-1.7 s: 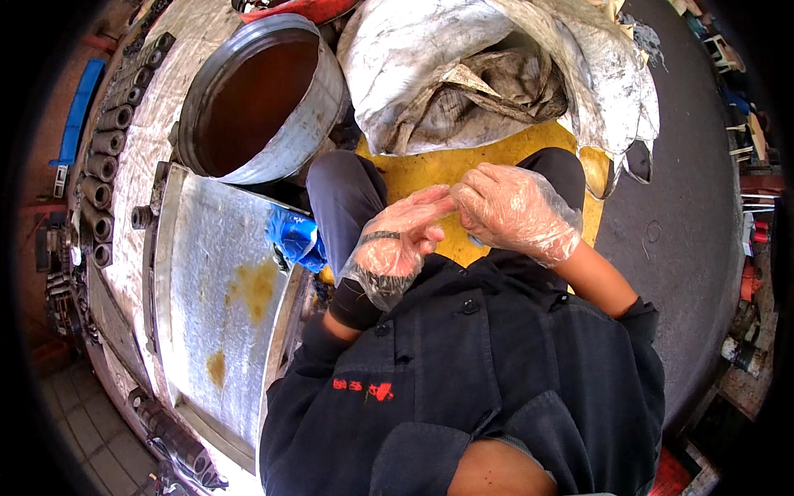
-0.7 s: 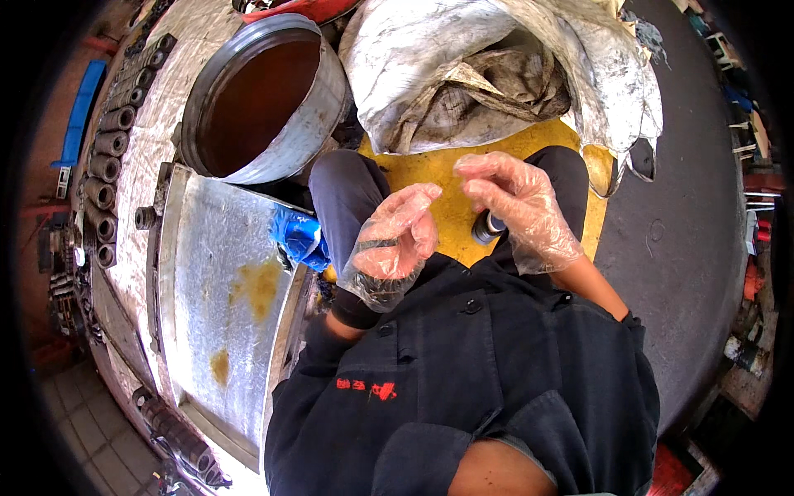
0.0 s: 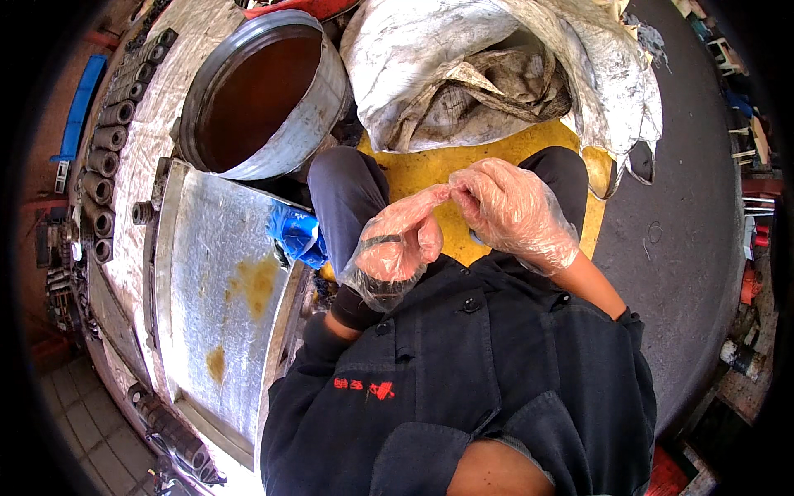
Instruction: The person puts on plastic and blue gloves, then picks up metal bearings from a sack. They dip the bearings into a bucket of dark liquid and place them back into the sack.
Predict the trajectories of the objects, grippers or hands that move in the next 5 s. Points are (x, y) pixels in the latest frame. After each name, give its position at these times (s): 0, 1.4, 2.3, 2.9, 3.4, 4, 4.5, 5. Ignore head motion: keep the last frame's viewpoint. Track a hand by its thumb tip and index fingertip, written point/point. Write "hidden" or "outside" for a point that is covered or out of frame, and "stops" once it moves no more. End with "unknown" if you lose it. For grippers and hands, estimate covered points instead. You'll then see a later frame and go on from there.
left hand: (415, 201)/(442, 189) (274, 170)/(334, 107) (325, 173)/(298, 144) (302, 257)/(296, 254) (308, 233)/(308, 233) (279, 226)/(274, 229) (256, 224)/(253, 232) (260, 242)/(258, 242)
right hand: (465, 192)/(465, 179) (407, 258)/(417, 215) (360, 281)/(361, 273) (299, 206)/(308, 203) (296, 209)/(299, 209) (308, 218)/(317, 220) (302, 240)/(307, 238) (265, 235)/(272, 231)

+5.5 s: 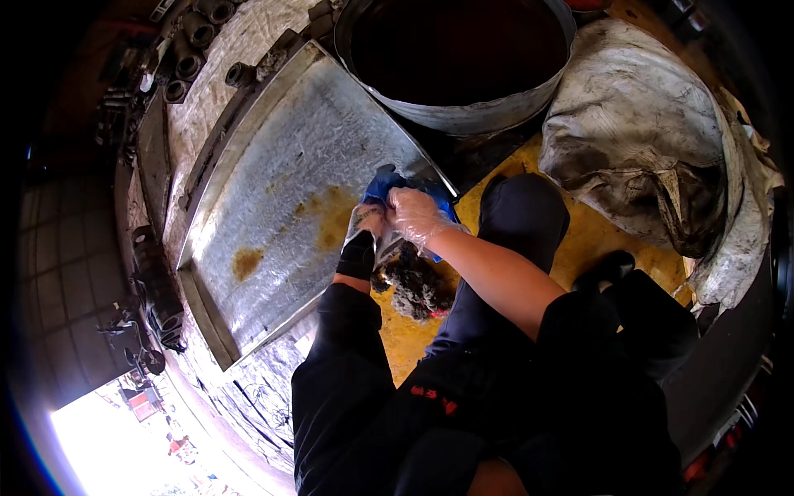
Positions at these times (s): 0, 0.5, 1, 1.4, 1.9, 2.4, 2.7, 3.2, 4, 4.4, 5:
left hand: (390, 208)/(386, 202) (398, 203)/(393, 189) (393, 189)/(392, 170) (362, 135)/(376, 110) (356, 136)/(370, 114) (397, 192)/(392, 202) (413, 178)/(402, 183) (368, 186)/(371, 183) (738, 181)/(751, 162) (681, 226)/(700, 185) (581, 187)/(607, 143)
right hand: (387, 209)/(393, 203) (390, 236)/(392, 228) (382, 285)/(390, 273) (414, 254)/(427, 237) (419, 277)/(423, 265) (631, 205)/(630, 194) (654, 263)/(653, 260) (653, 259)/(652, 251) (681, 266)/(662, 246) (658, 278)/(652, 269) (654, 267)/(645, 245)

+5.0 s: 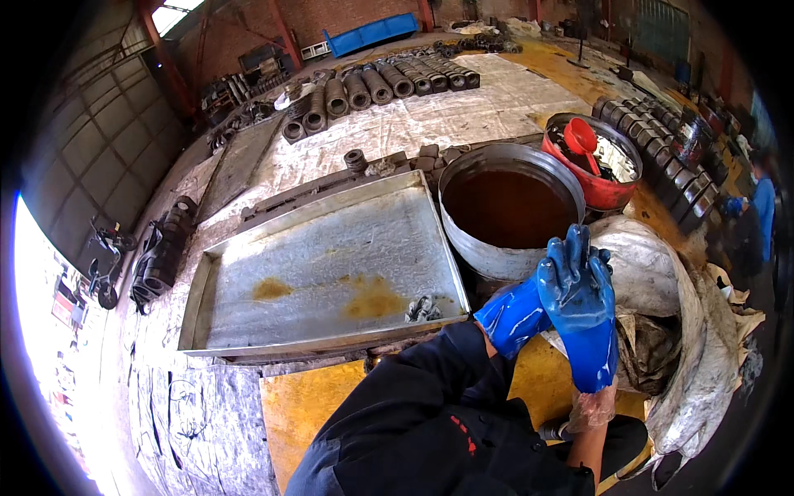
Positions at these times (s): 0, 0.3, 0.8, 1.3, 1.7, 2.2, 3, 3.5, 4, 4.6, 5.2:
large dirty white woven sack: (676, 316) (676, 316) (676, 316) (676, 316) (676, 316) (666, 334) (669, 316) (667, 279) (670, 284) (648, 288) (647, 298)
left hand: (543, 268)/(555, 240) (546, 271)/(564, 242) (585, 270)/(601, 269) (607, 287)/(617, 262) (614, 335)/(621, 318) (591, 298)/(587, 284) (626, 274)/(620, 269) (600, 274)/(602, 262) (677, 294)/(694, 295) (615, 187)/(626, 177) (612, 290)/(630, 284)
right hand: (602, 368)/(596, 355) (610, 368)/(603, 354) (634, 308)/(617, 274) (631, 306)/(615, 274) (586, 331)/(585, 306) (664, 388)/(677, 391) (708, 388)/(707, 392) (728, 294)/(731, 292) (718, 265)/(721, 262) (669, 251)/(673, 251) (627, 317)/(634, 306)

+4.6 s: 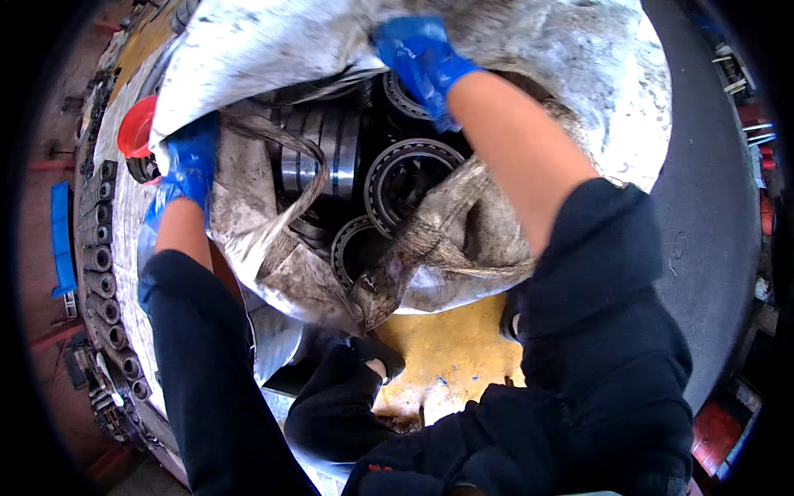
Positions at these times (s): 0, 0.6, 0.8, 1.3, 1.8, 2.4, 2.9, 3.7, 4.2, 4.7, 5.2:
large dirty white woven sack: (403, 136) (420, 171) (425, 168) (431, 197) (436, 203) (426, 218) (426, 212) (430, 214) (426, 218) (456, 203) (439, 235)
left hand: (206, 113)/(198, 87) (353, 301)/(359, 261) (390, 256)/(402, 239) (299, 240)/(299, 237) (303, 246)/(307, 229) (322, 267)/(324, 252) (324, 277)/(324, 268) (408, 331)/(411, 316) (408, 322)/(414, 304) (425, 350)/(426, 332) (472, 336)/(472, 324)
right hand: (370, 36)/(375, 26) (428, 200)/(420, 164) (440, 246)/(432, 212) (508, 316)/(506, 313) (522, 320)/(520, 314) (489, 347)/(490, 343) (481, 353)/(482, 339) (554, 294)/(554, 280) (539, 302)/(542, 285) (501, 366)/(502, 343) (531, 348)/(539, 342)

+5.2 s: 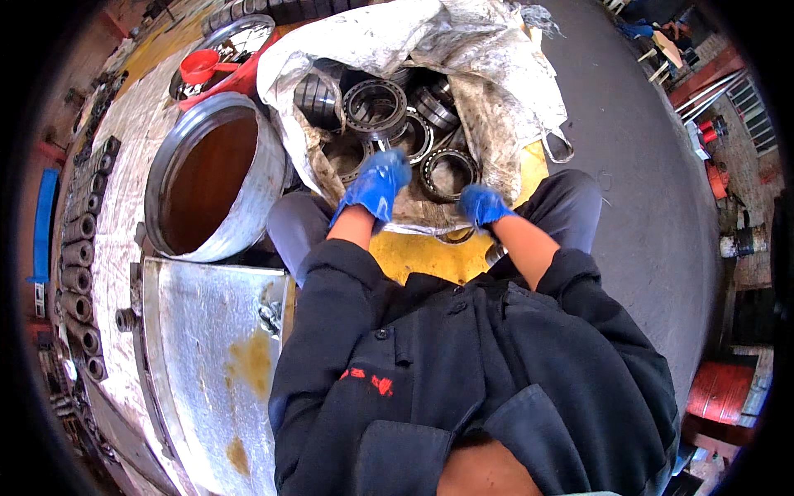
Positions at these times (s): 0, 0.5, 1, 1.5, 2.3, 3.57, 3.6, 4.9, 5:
steel roller bearing: (448, 175) (448, 175) (451, 187) (450, 187) (411, 175) (402, 189) (405, 189) (405, 202) (406, 199)
left hand: (406, 165)/(406, 162) (384, 127)/(382, 116) (365, 145)/(359, 138) (377, 154)/(372, 143) (364, 159)/(354, 158) (396, 172)/(402, 175) (396, 172)/(402, 175) (399, 185)/(393, 193) (400, 186)/(394, 193)
right hand: (464, 210)/(471, 208) (448, 173)/(451, 179) (421, 197)/(432, 196) (418, 197)/(423, 195) (410, 170)/(403, 172) (417, 182)/(415, 192) (421, 186)/(418, 199) (413, 180)/(411, 192) (419, 178)/(416, 194)

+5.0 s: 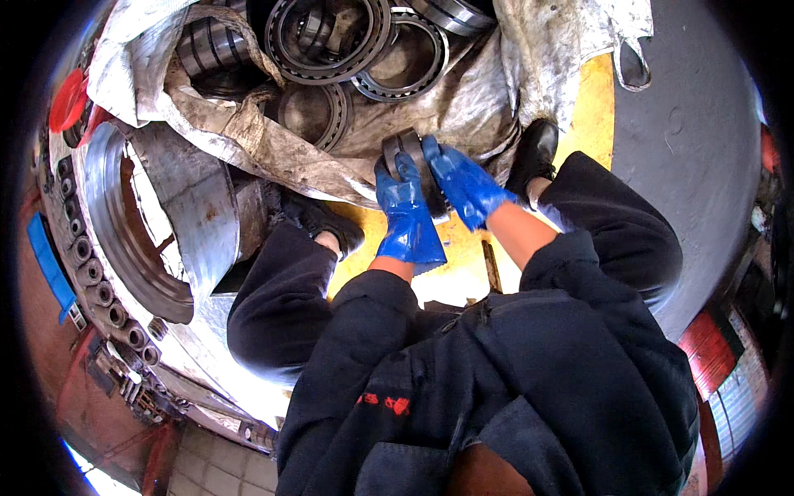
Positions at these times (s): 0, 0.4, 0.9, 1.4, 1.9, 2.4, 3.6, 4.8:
steel roller bearing: (416, 171) (408, 173) (413, 172) (402, 154) (369, 184) (98, 299) (117, 240) (95, 208)
left hand: (404, 150)/(396, 151) (400, 157)/(393, 164) (339, 173)/(325, 157) (346, 175)/(345, 159) (296, 190)/(310, 176) (220, 196)/(235, 178) (236, 193)/(260, 176) (283, 171)/(301, 153)
right hand: (433, 147)/(430, 156) (416, 160)/(399, 167) (411, 157)/(409, 162) (411, 151)/(411, 154) (383, 180)/(400, 176) (80, 338)/(101, 290) (114, 252)/(115, 235) (393, 121)/(400, 95)

